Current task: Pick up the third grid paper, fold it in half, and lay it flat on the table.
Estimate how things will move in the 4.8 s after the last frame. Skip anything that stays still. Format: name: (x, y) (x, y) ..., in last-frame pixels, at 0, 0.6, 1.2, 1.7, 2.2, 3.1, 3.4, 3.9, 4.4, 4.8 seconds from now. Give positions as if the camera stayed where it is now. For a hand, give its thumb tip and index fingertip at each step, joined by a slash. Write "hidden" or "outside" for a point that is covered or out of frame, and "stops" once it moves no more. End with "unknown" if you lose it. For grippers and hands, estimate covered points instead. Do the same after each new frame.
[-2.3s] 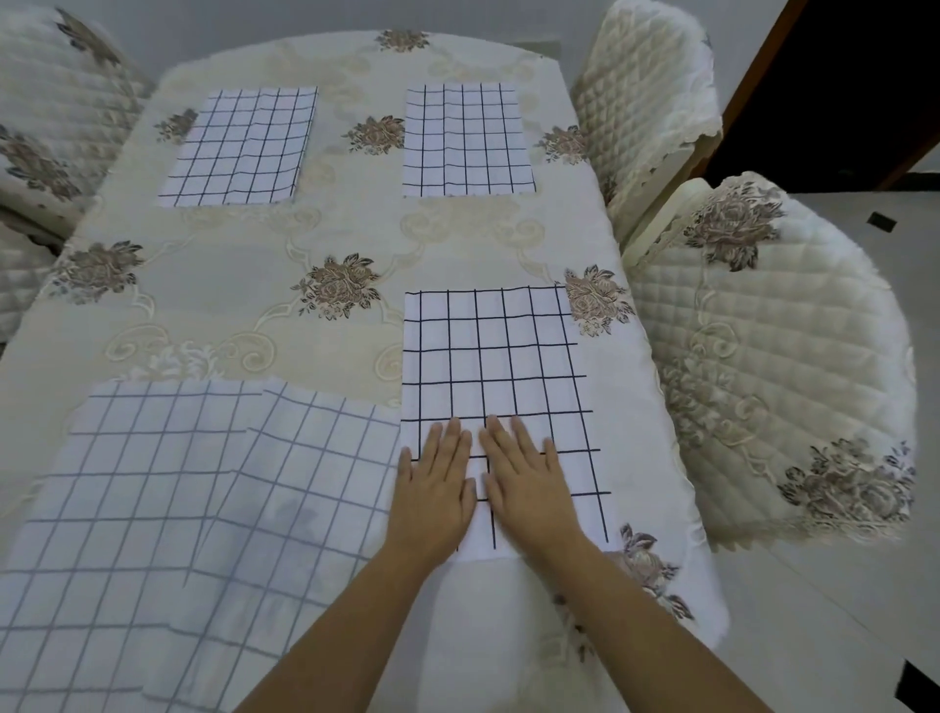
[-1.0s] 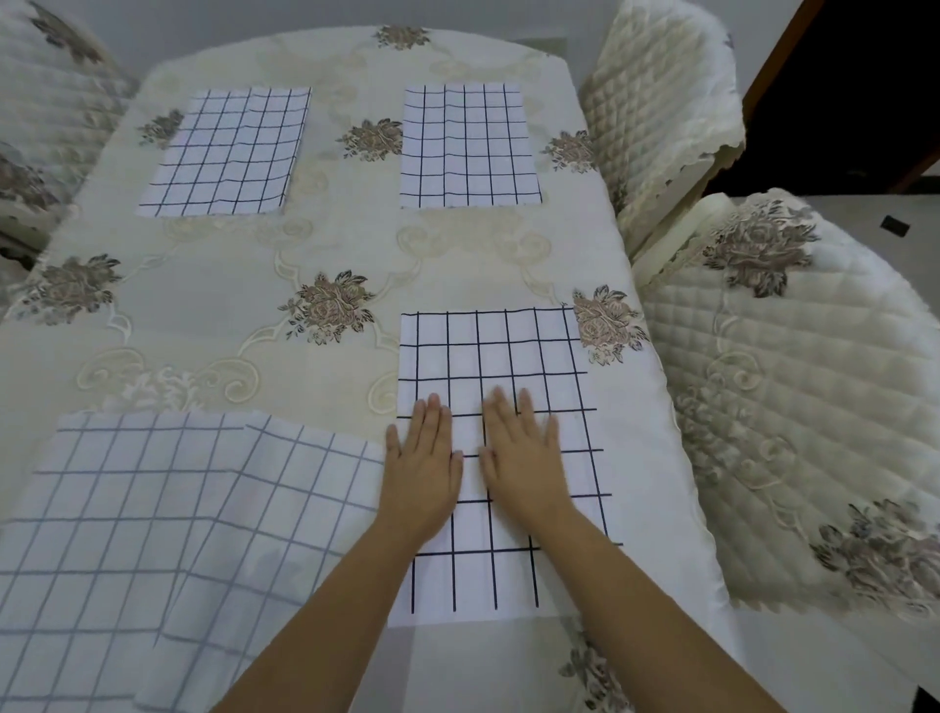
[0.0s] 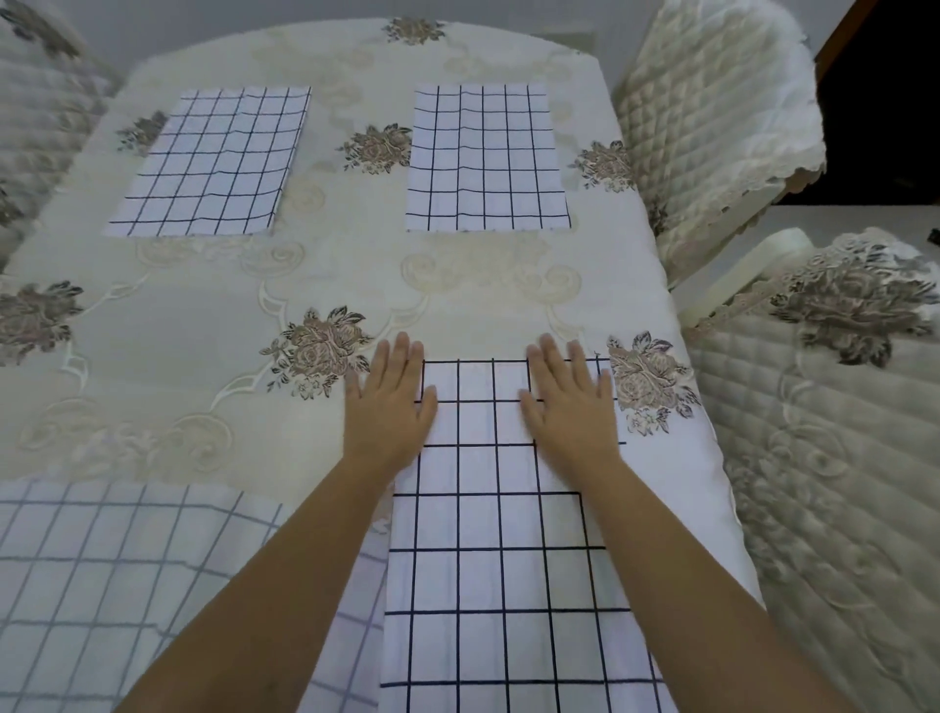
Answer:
white grid paper: (517, 532) (517, 532) (512, 545) (513, 546) (499, 550) (507, 541) stops
left hand: (428, 385)/(411, 339) (468, 489)/(454, 451) (410, 554)/(381, 552) (399, 552)/(391, 568) (367, 536)/(369, 557) (387, 606)/(365, 572) (488, 637)/(476, 585) (435, 589)/(437, 546) (421, 464)/(402, 420) (460, 409)/(448, 369)
right hand: (531, 387)/(536, 339) (515, 477)/(519, 436) (562, 600)/(580, 514) (549, 580)/(573, 509) (547, 577)/(564, 509) (620, 613)/(623, 556) (504, 652)/(506, 585) (547, 564)/(557, 503) (581, 434)/(590, 385) (494, 420)/(494, 385)

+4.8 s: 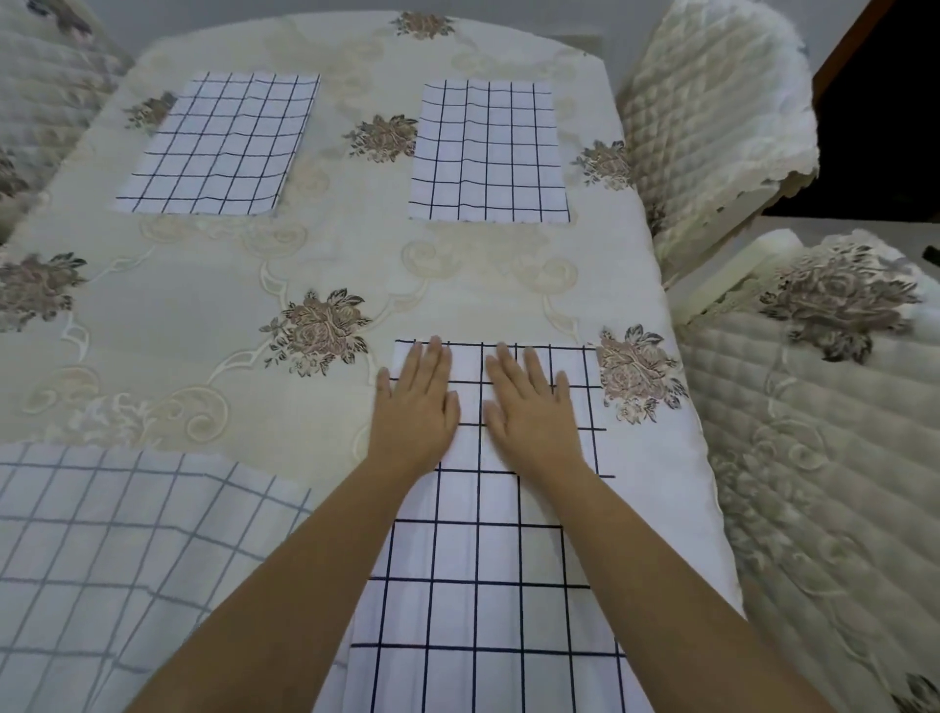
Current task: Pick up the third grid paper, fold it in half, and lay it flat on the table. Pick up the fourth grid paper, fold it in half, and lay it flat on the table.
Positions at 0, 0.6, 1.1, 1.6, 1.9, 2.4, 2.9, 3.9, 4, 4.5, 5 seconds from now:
white grid paper: (139, 585) (139, 585) (139, 585) (139, 585) (139, 585) (139, 585) (139, 585) outside outside (164, 671) (203, 675)
left hand: (454, 390)/(444, 353) (485, 519)/(485, 475) (464, 625)/(451, 585) outside/(433, 665) outside outside outside outside outside outside outside
right hand: (487, 402)/(488, 370) (503, 513)/(503, 473) (549, 624)/(564, 552) (574, 681)/(594, 603) outside outside outside outside outside outside/(147, 681) outside

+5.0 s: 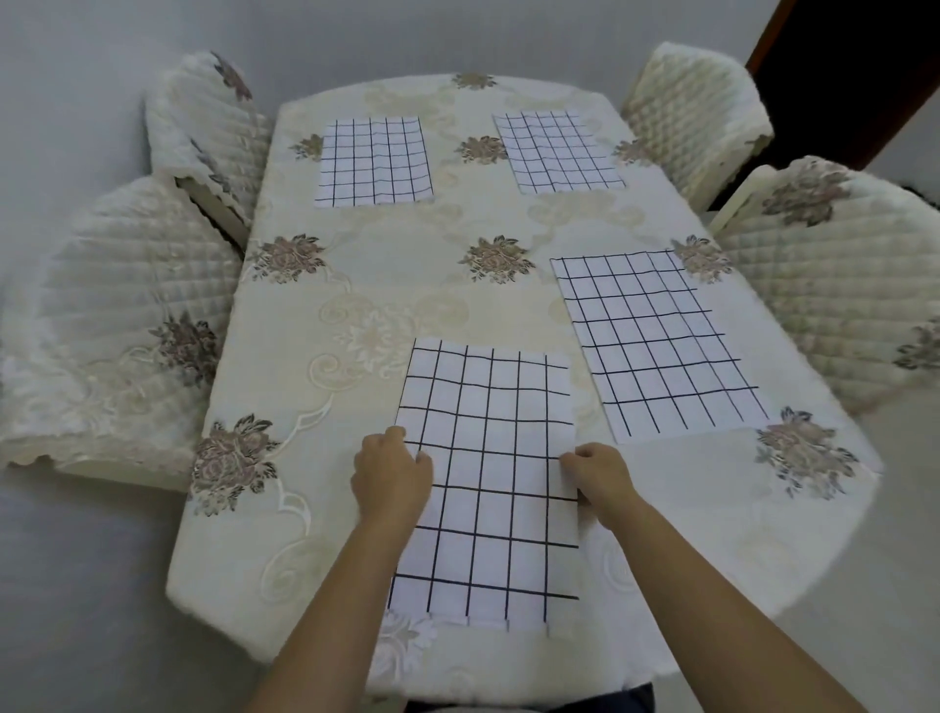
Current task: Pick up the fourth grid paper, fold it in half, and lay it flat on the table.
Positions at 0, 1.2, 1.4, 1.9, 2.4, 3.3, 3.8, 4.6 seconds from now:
white grid paper: (488, 470) (477, 474) (453, 470) (308, 354) (375, 380) (408, 389) (405, 388) (395, 375)
left hand: (419, 448)/(402, 431) (415, 430)/(404, 434) (413, 411)/(408, 415) (289, 338)/(292, 334) (362, 357)/(357, 340) (356, 402)/(351, 378) (357, 401)/(347, 378) (345, 381)/(332, 360)
right hand: (565, 462)/(573, 467) (434, 406)/(434, 423) (392, 380)/(398, 408) (284, 323)/(298, 315) (436, 342)/(432, 346) (477, 349)/(469, 348) (474, 361)/(479, 368) (464, 354)/(466, 359)

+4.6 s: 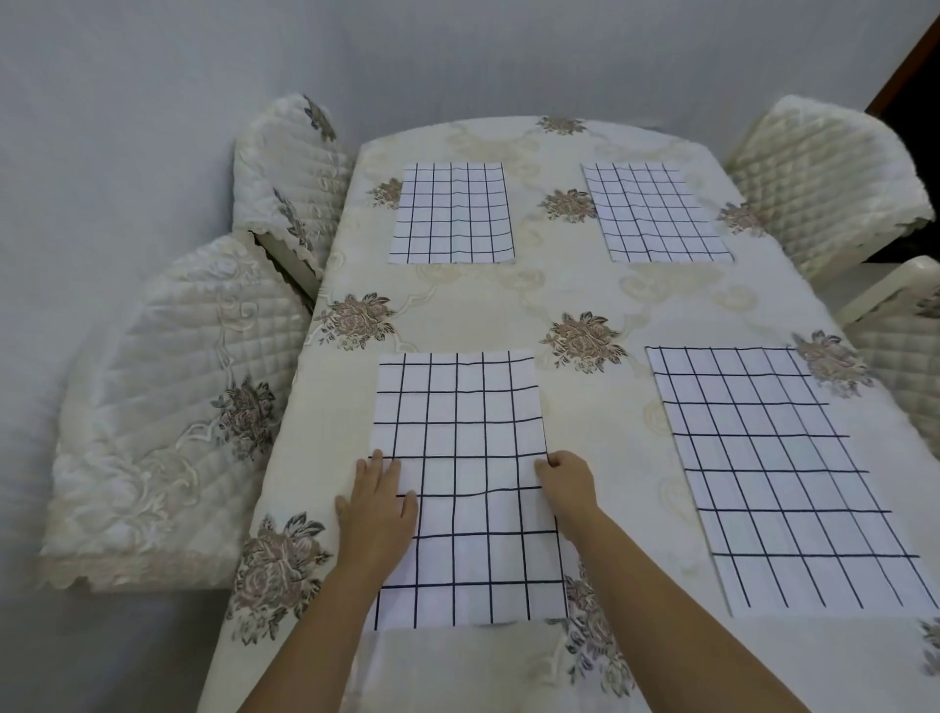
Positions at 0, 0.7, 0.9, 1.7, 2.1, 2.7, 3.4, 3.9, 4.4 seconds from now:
left hand: (408, 486)/(395, 454) (410, 481)/(399, 449) (410, 483)/(398, 449) (403, 506)/(390, 466) (459, 527)/(454, 480) (395, 536)/(388, 513) (402, 461)/(390, 445) (418, 419)/(409, 388) (463, 381)/(458, 354)
right hand: (543, 463)/(547, 474) (539, 447)/(542, 460) (550, 460)/(552, 472) (549, 495)/(551, 498) (474, 536)/(472, 513) (535, 507)/(551, 469) (536, 449)/(542, 426) (533, 417)/(531, 383) (474, 386)/(468, 361)

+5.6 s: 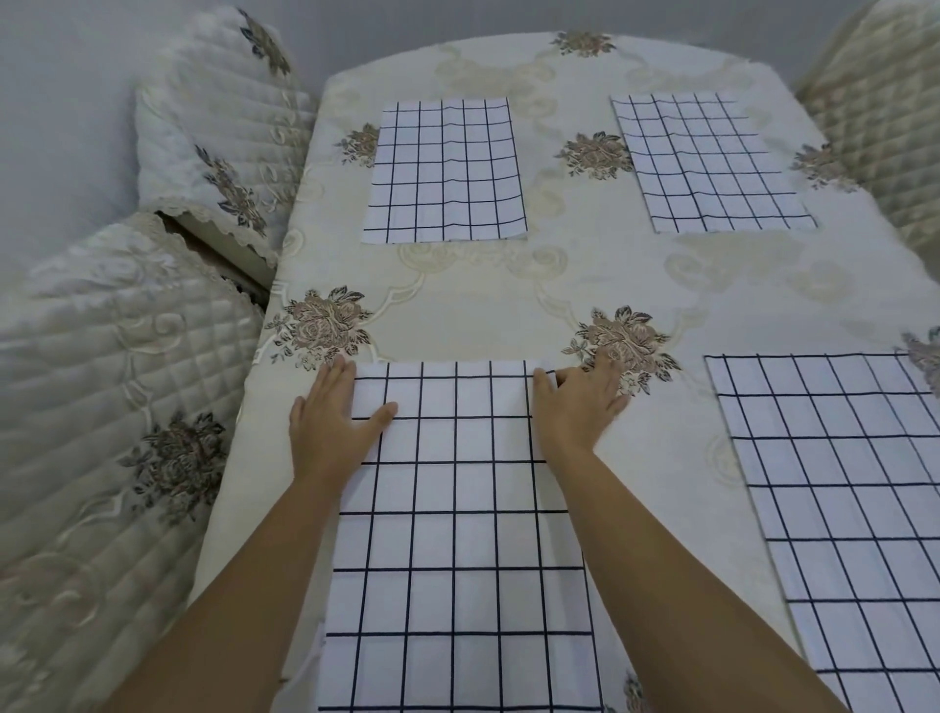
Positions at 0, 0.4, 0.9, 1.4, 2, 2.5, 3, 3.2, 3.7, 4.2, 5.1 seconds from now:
white grid paper: (855, 517) (855, 517) (855, 517) (855, 517) (855, 517) (855, 517) (855, 517) (855, 517) (855, 517) (850, 508) (809, 499)
left hand: (388, 398)/(346, 354) (390, 403)/(349, 354) (403, 413)/(410, 376) (368, 405)/(354, 366) (348, 571)/(337, 513) (441, 681)/(431, 612) outside/(370, 703) outside outside (839, 668)/(781, 635) (762, 638)/(809, 678)
right hand: (543, 369)/(548, 382) (543, 365)/(549, 380) (500, 387)/(511, 368) (546, 403)/(552, 357) (582, 542)/(588, 476) (526, 685)/(524, 610) outside outside outside outside outside

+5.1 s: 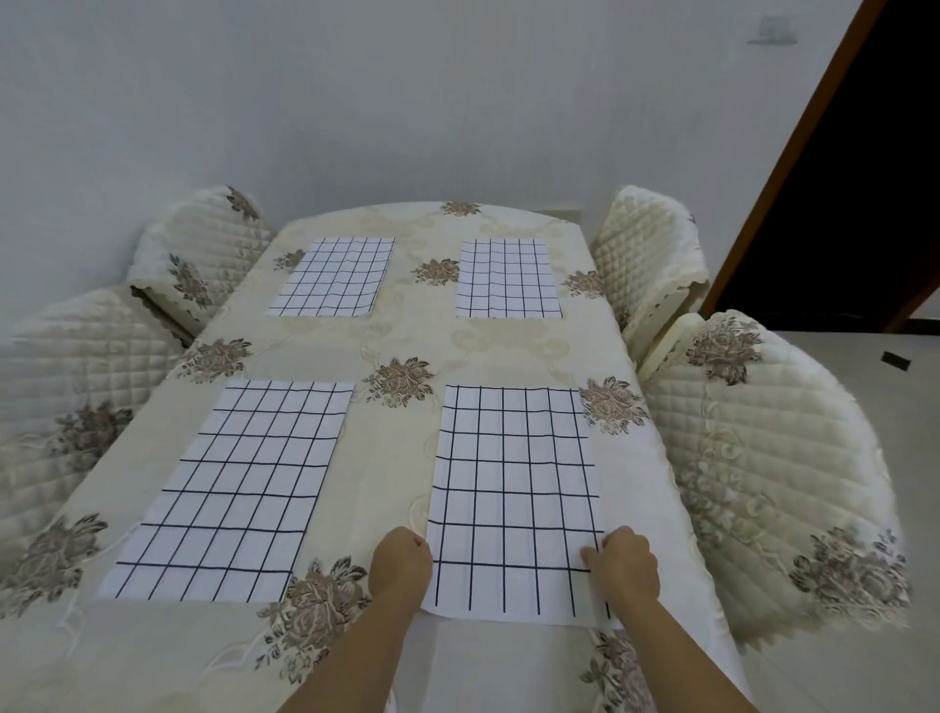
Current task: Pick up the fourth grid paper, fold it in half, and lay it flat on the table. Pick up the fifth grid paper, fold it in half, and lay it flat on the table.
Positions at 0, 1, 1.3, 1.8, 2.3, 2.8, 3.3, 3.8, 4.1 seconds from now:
left hand: (410, 545)/(418, 559) (426, 542)/(423, 548) (390, 561)/(399, 554) (416, 612)/(440, 615) outside outside outside outside (808, 187)/(821, 175)
right hand: (584, 547)/(603, 554) (593, 543)/(608, 548) (538, 539)/(532, 535) (624, 655)/(604, 646) outside outside outside outside (851, 165)/(850, 161)

